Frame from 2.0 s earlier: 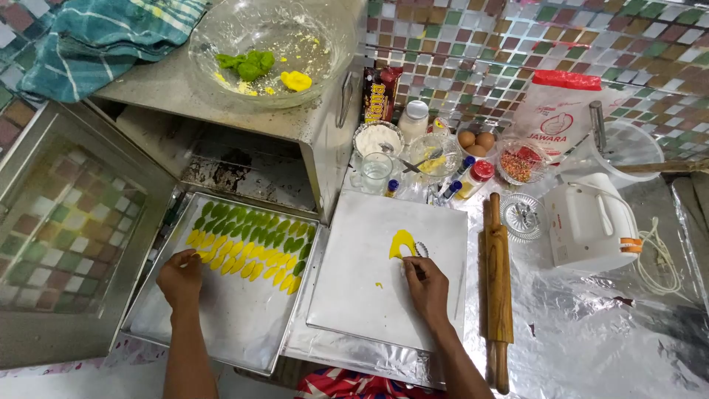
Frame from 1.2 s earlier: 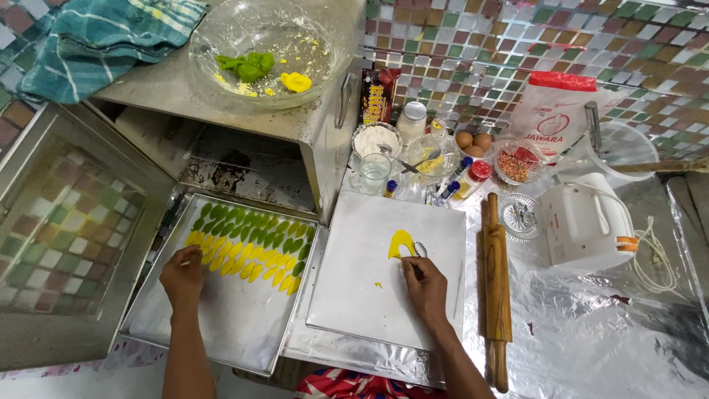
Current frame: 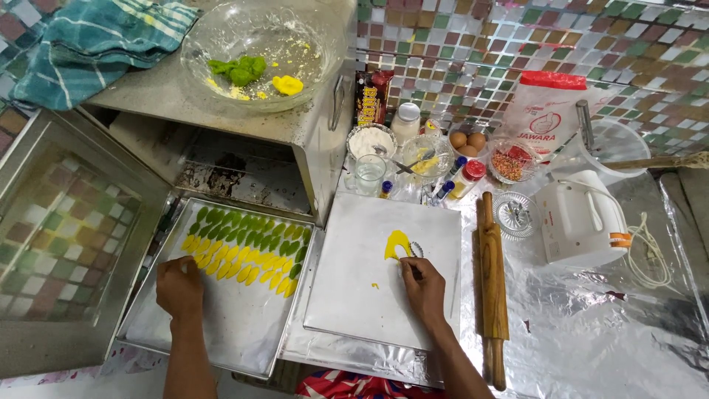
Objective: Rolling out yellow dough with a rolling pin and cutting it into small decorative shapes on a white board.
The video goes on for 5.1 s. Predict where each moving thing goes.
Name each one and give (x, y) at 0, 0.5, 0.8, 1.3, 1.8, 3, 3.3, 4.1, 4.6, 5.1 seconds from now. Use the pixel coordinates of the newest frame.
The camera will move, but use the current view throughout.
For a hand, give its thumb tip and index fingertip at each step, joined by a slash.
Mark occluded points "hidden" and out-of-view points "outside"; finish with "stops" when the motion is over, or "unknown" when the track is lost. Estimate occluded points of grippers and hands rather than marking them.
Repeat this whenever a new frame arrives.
metal leaf-shaped cutter: (417, 249) (418, 252) (418, 253) (414, 247) (408, 238) stops
left hand: (188, 265)/(190, 262) (185, 271)/(189, 263) (190, 264)/(190, 253) (275, 248)/(282, 237) (376, 251)/(384, 244) (382, 251)/(394, 233) stops
right hand: (407, 264)/(401, 261) (433, 255)/(430, 250) (420, 260)/(421, 250) (422, 256)/(418, 251) (408, 247)/(407, 245) (415, 254)/(412, 247) (414, 255)/(412, 246) (408, 250)/(408, 245) stops

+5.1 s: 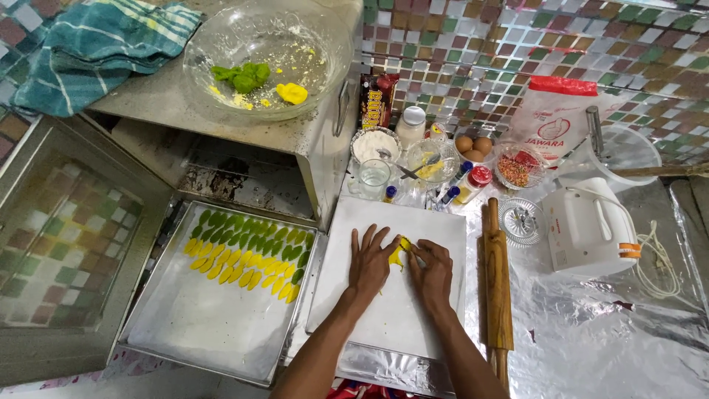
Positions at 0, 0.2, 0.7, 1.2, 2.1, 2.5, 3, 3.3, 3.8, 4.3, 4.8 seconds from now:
metal leaf-shaped cutter: (405, 244) (406, 243) (406, 244) (406, 244) (424, 243) stops
left hand: (385, 254)/(399, 239) (385, 256)/(399, 241) (384, 254)/(399, 240) (391, 248)/(391, 234) (398, 258)/(402, 252) (399, 258)/(402, 253) (388, 253)/(396, 238) (386, 257)/(403, 244) (387, 257)/(403, 251) (387, 255)/(404, 240) (388, 255)/(398, 242)
right hand: (411, 255)/(412, 249) (413, 254)/(413, 247) (412, 257)/(412, 249) (412, 258)/(411, 254) (429, 250)/(428, 250) (428, 254)/(425, 250) (422, 257)/(418, 253) (421, 257)/(417, 252) (419, 257)/(416, 253) (414, 259)/(410, 255) (416, 255)/(415, 245)

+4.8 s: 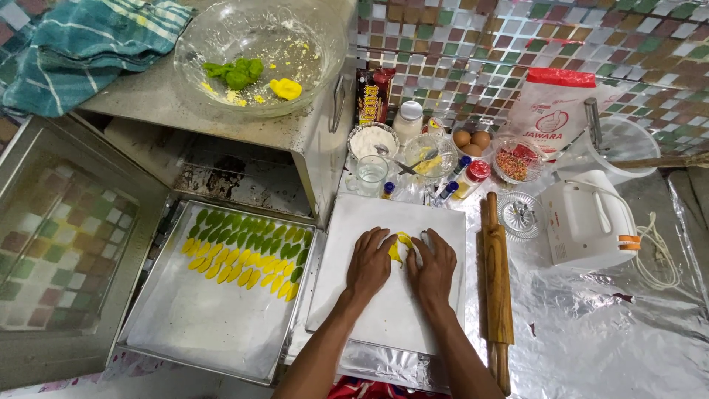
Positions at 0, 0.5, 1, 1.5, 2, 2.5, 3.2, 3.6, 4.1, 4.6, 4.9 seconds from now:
yellow dough leaf: hidden hidden (416, 238) (415, 254) (395, 245) (278, 236) (183, 257) stops
left hand: (385, 252)/(395, 238) (387, 252)/(395, 240) (385, 251)/(394, 238) (393, 248)/(398, 240) (392, 251)/(392, 243) (273, 239)/(275, 234) (174, 255)/(182, 252) (174, 258)/(180, 256) (169, 261)/(175, 256) (174, 259)/(176, 257) (177, 258)/(184, 257)
right hand: (413, 251)/(412, 241) (408, 244)/(409, 243) (424, 241)/(420, 236) (422, 258)/(416, 249) (420, 259)/(413, 252) (415, 271)/(412, 267) stops

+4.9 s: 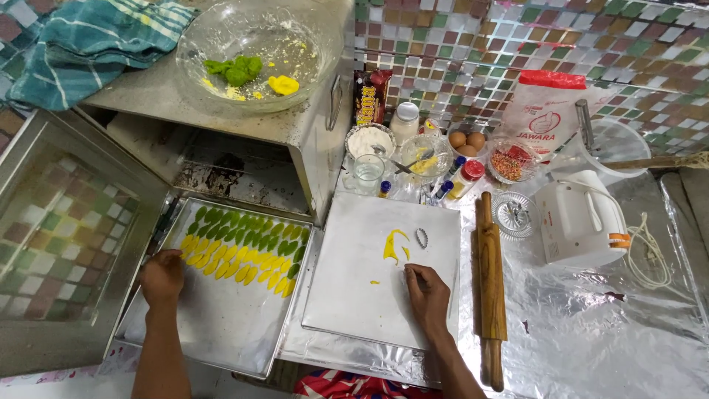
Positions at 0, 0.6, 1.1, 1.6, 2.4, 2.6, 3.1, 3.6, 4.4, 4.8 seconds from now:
left hand: (177, 256)/(184, 255) (178, 254)/(186, 253) (170, 259)/(175, 247) (175, 255)/(181, 242) (399, 288)/(379, 252) (410, 271)/(389, 236) (404, 251)/(409, 233) (392, 277)/(402, 264) (398, 236)/(390, 213) (401, 263)/(400, 243)
right hand: (410, 273)/(406, 267) (408, 271)/(405, 267) (408, 272)/(405, 266) (410, 270)/(407, 266) (422, 268)/(425, 256) (421, 269)/(422, 256) stops

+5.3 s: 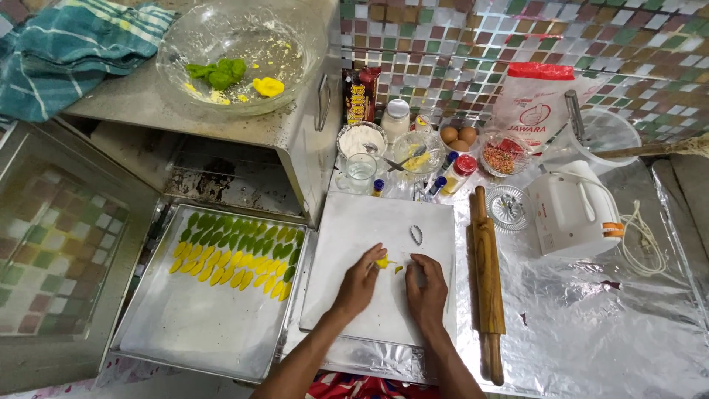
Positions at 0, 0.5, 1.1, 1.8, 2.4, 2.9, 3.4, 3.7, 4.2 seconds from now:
flattened yellow dough: (382, 264) (391, 265) (402, 267) (404, 269) hidden hidden hidden hidden (397, 262)
yellow dough lump: (267, 86) (267, 86) (267, 86) (267, 86) (267, 86) (267, 86) (267, 86) (272, 85) (269, 26)
left hand: (377, 266)/(381, 245) (360, 254)/(366, 244) (361, 260)/(369, 248) (364, 258)/(370, 248) (367, 261)/(371, 250) (364, 256)/(369, 242) (263, 82)/(265, 59) (278, 93)/(271, 83) (281, 35)/(264, 12)
right hand: (412, 269)/(412, 256) (369, 291)/(373, 262) (401, 276)/(402, 254) (404, 275)/(404, 263) (403, 257)/(396, 251) (379, 258)/(386, 276) (379, 261)/(387, 276) (379, 260)/(388, 277) (394, 262)/(389, 263)

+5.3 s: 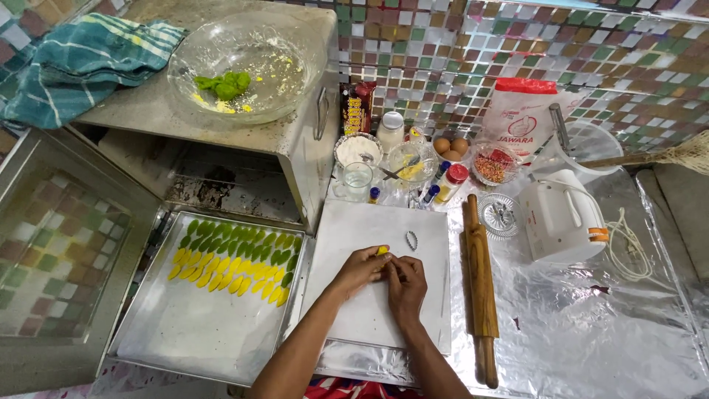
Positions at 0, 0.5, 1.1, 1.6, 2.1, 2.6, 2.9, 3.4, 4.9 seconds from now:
left hand: (395, 255)/(393, 248) (392, 258)/(395, 248) (382, 263)/(387, 249) (392, 259)/(392, 252) (390, 257)/(395, 252) (385, 258)/(390, 253) (372, 253)/(382, 251) (368, 258)/(378, 245) (378, 261)/(384, 253)
right hand: (393, 263)/(391, 256) (390, 264)/(397, 244) (388, 267)/(390, 256) (388, 268)/(388, 262) (388, 265)/(394, 255) (374, 276)/(385, 254) (395, 264)/(400, 251) (419, 250)/(418, 245) (478, 222)/(469, 227)

